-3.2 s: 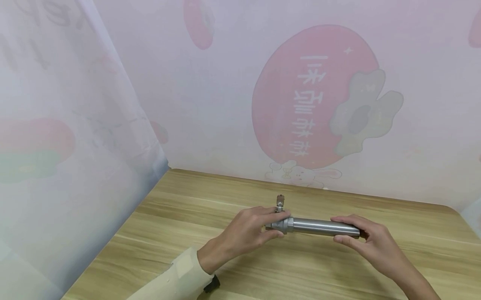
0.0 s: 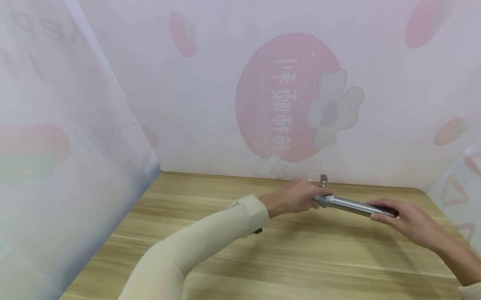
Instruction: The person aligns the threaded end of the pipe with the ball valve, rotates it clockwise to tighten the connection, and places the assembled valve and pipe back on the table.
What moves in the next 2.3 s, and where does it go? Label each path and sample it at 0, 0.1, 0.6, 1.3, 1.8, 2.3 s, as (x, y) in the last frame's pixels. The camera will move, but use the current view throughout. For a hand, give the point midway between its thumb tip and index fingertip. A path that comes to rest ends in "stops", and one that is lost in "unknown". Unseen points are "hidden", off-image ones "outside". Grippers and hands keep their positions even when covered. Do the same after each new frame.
right hand: (357, 209) (358, 208) (358, 208) (353, 214) (354, 217) (353, 218)

